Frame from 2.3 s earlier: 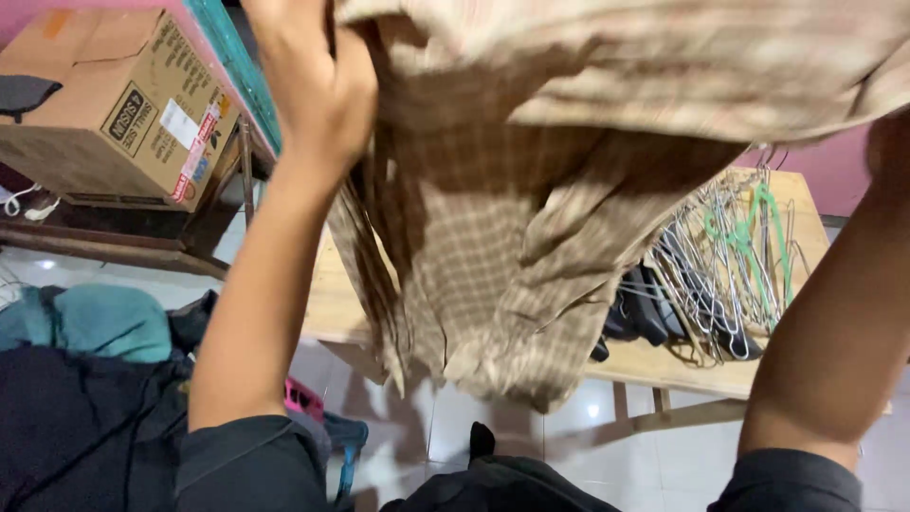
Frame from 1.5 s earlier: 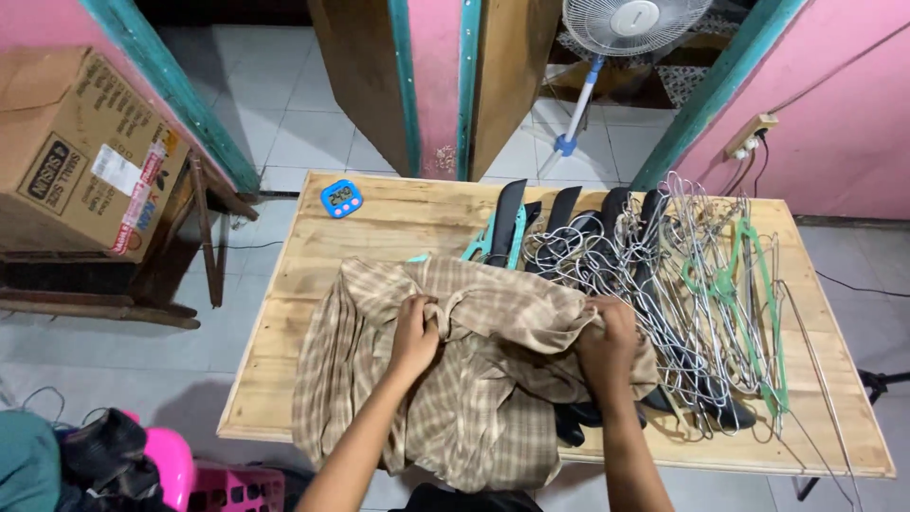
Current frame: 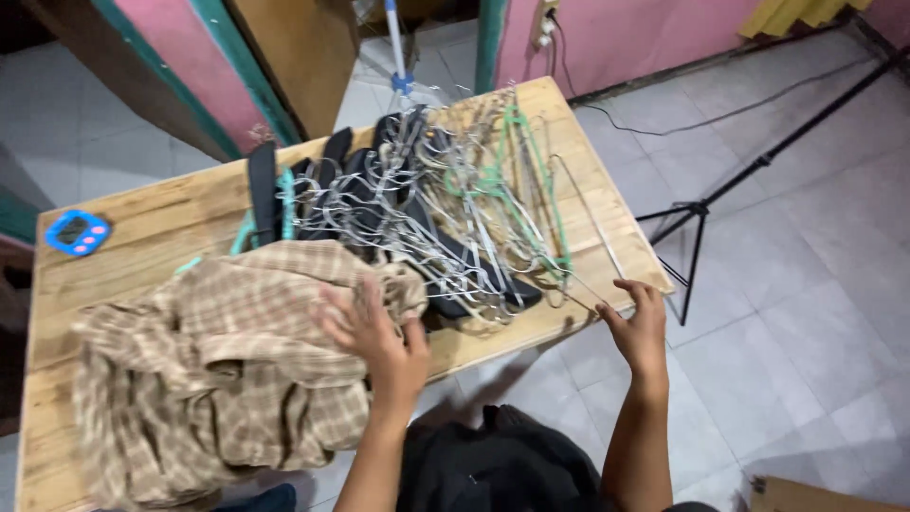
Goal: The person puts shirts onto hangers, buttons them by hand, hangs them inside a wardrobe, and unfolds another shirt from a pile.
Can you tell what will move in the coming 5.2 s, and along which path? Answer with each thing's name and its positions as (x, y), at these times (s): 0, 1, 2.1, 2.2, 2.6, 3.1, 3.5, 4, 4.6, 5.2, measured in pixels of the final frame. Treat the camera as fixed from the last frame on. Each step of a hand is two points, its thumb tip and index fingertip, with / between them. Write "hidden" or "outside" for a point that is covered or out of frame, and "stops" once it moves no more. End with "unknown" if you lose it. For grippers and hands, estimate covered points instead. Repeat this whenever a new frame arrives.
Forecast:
beige plaid shirt: (242, 363) (242, 363) (242, 363) (242, 363) (242, 363) (242, 363) (242, 363) (242, 363) (268, 355) (244, 360)
silver wire hanger: (586, 245) (611, 235) (361, 286) (296, 334) outside outside outside outside (289, 347) (126, 282)
left hand: (408, 314)/(367, 278) (546, 317)/(540, 279) (341, 424)/(299, 402) (289, 453)/(262, 438) outside outside outside outside (213, 371)/(214, 356) (118, 298)/(69, 259)
right hand: (599, 308)/(618, 283) (631, 312)/(646, 274) (479, 350)/(468, 292) (449, 374)/(433, 314) (305, 490)/(282, 441) outside outside (358, 465)/(347, 455) (379, 345)/(376, 331) (198, 317)/(191, 269)

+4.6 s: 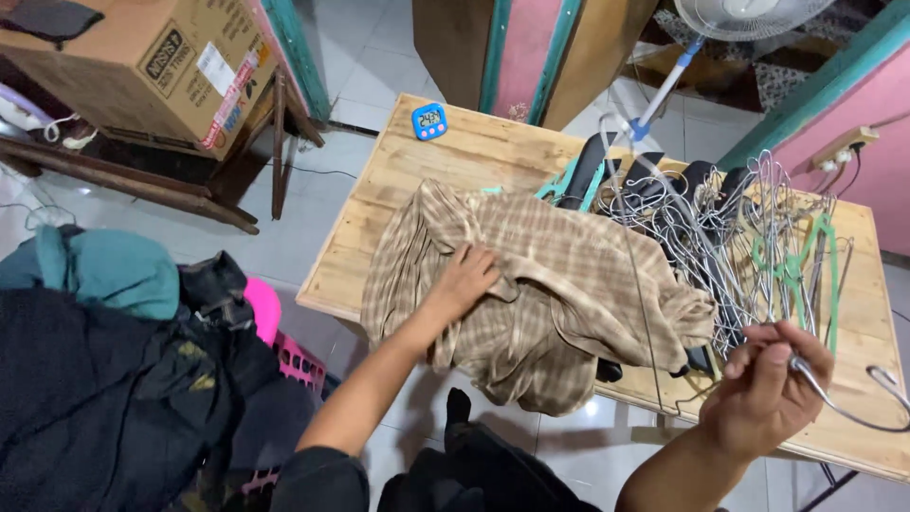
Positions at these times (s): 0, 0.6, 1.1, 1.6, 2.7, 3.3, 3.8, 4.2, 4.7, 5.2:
beige plaid shirt: (529, 292) (512, 285) (508, 291) (507, 285) (524, 263) (520, 262) (519, 275) (512, 271) (511, 255) (526, 225)
silver wire hanger: (697, 306) (600, 185) (615, 206) (603, 234) (734, 148) (802, 203) (716, 177) (681, 142) (650, 77) (642, 140)
left hand: (488, 279)/(497, 268) (459, 186)/(453, 141) (451, 284)/(475, 262) (456, 215)/(468, 197) (485, 140)/(473, 128) (492, 163)/(500, 161) (483, 209)/(493, 209) (472, 189)/(480, 196) (497, 114)/(515, 132) (450, 76)/(488, 98)
right hand: (784, 349)/(783, 336) (584, 239)/(616, 202) (600, 249)/(631, 213) (569, 267)/(592, 236) (734, 128)/(760, 126) (776, 130)/(793, 137) (698, 124)/(719, 127) (741, 104)/(757, 114) (766, 94)/(738, 115) (754, 88)/(777, 86)

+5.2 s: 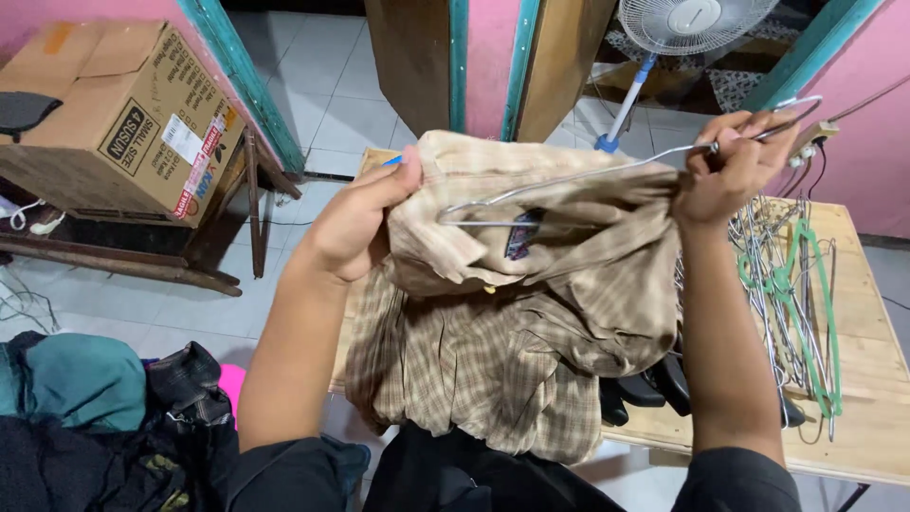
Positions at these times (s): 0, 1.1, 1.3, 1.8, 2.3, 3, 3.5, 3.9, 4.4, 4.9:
beige plaid shirt: (512, 299) (509, 331) (515, 320) (542, 324) (542, 321) (539, 330) (539, 323) (533, 331) stops
silver wire hanger: (626, 189) (549, 231) (530, 221) (620, 238) (620, 242) (608, 218) stops
left hand: (410, 157)/(455, 170) (441, 227)/(432, 233) (432, 219)/(424, 224) (499, 213)/(499, 230) (523, 190)/(509, 191) (503, 298)/(497, 281) (548, 262)/(538, 243) (557, 290)/(554, 287) stops
right hand: (736, 126)/(760, 123) (589, 238)/(610, 218) (617, 241)/(627, 234) (636, 267)/(643, 239) (617, 286)/(637, 265) (631, 291)/(635, 294) (604, 278)/(605, 276) (577, 301)/(582, 291) (572, 298)/(579, 287) (572, 303)/(574, 288)

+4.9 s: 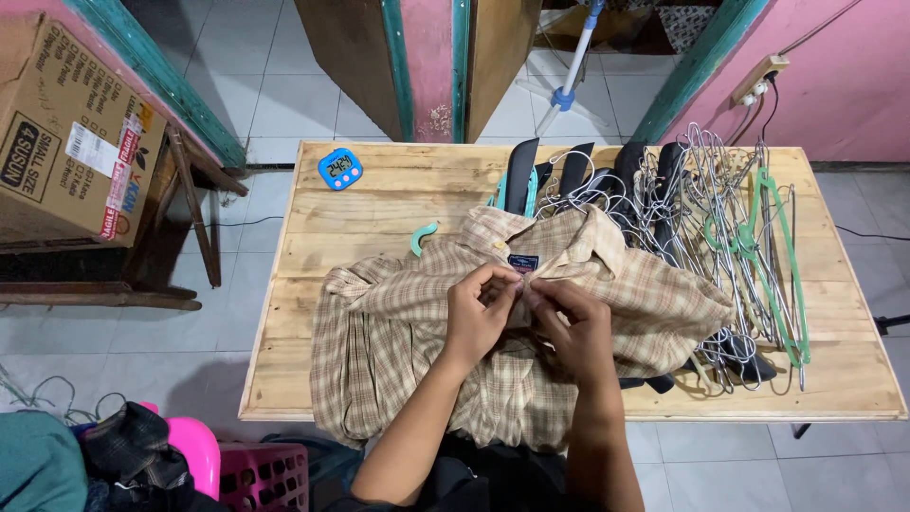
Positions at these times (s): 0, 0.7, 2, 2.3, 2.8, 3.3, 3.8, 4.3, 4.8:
silver wire hanger: (563, 203) (563, 203) (563, 203) (563, 203) (563, 203) (563, 203) (542, 234) (548, 247) (551, 264)
left hand: (516, 284)/(518, 282) (513, 288)/(512, 289) (500, 271)/(491, 264) (499, 251)/(497, 248) (507, 236)/(504, 232) (481, 228)/(447, 224) (458, 227)/(465, 215) (445, 229)/(443, 226) (452, 245)/(457, 221)
right hand: (534, 299)/(534, 284) (526, 296)/(530, 288) (531, 274)/(547, 280) (554, 268)/(564, 263) (573, 254)/(578, 250) (599, 244)/(606, 247) (559, 234)/(602, 209) (606, 252)/(604, 235) (613, 271)/(605, 243)

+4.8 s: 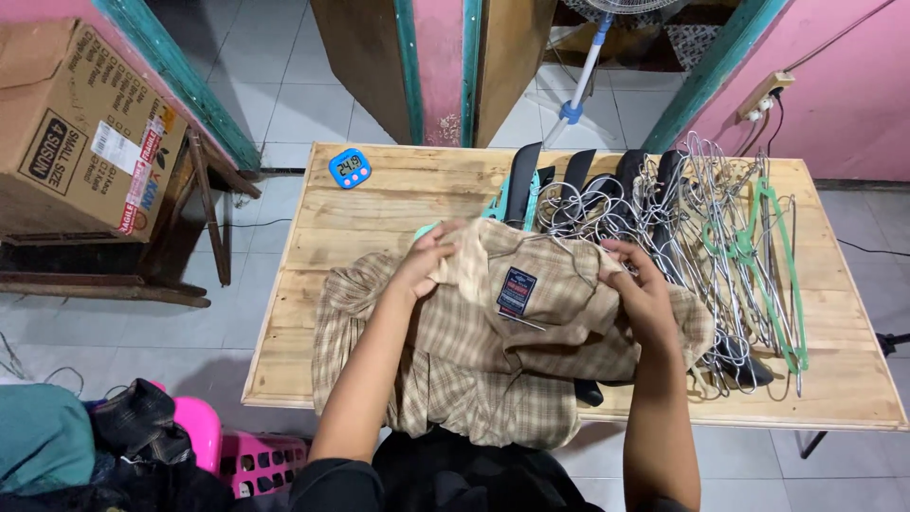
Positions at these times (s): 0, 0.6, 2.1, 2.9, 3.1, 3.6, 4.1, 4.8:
beige plaid shirt: (498, 330) (501, 336) (498, 311) (523, 254) (508, 258) (492, 263) (474, 349) (417, 425)
silver wire hanger: (547, 263) (550, 258) (557, 211) (646, 126) (616, 115) (552, 127) (491, 281) (341, 355)
left hand: (455, 247)/(460, 223) (481, 247)/(485, 219) (462, 203)/(452, 211) (526, 304)/(501, 267) (496, 295)/(496, 283) (429, 310)/(419, 295) (285, 225)/(267, 217) (34, 322)/(41, 300)
right hand: (609, 274)/(603, 246) (604, 268)/(603, 255) (647, 254)/(660, 233) (698, 178)/(706, 197) (685, 169)/(703, 182) (671, 152)/(708, 164) (706, 232)/(741, 226) (751, 270)/(755, 257)

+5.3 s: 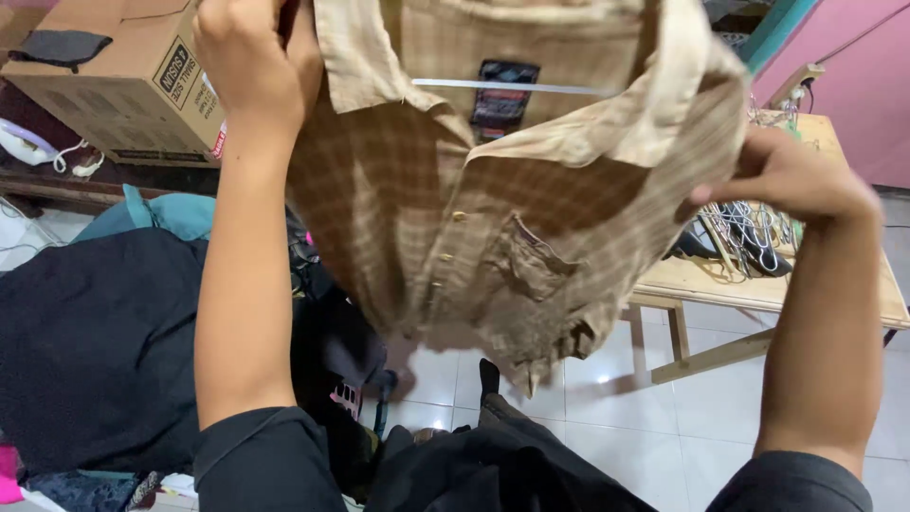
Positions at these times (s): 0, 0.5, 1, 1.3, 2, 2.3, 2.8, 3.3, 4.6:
beige plaid shirt: (505, 192) (524, 200) (557, 213) (575, 241) (564, 256) (550, 238) (588, 225) (585, 228) (556, 246)
silver wire hanger: (534, 70) (550, 81) (604, 92) (622, 113) (620, 145) (603, 141) (653, 107) (644, 112) (574, 140)
right hand: (702, 194)/(690, 161) (745, 149)/(762, 92) (747, 83)/(752, 88) (772, 108)/(776, 117) (728, 161)/(726, 140) (684, 161)/(706, 157) (776, 136)/(803, 142) (766, 130)/(794, 125) (712, 190)/(705, 183)

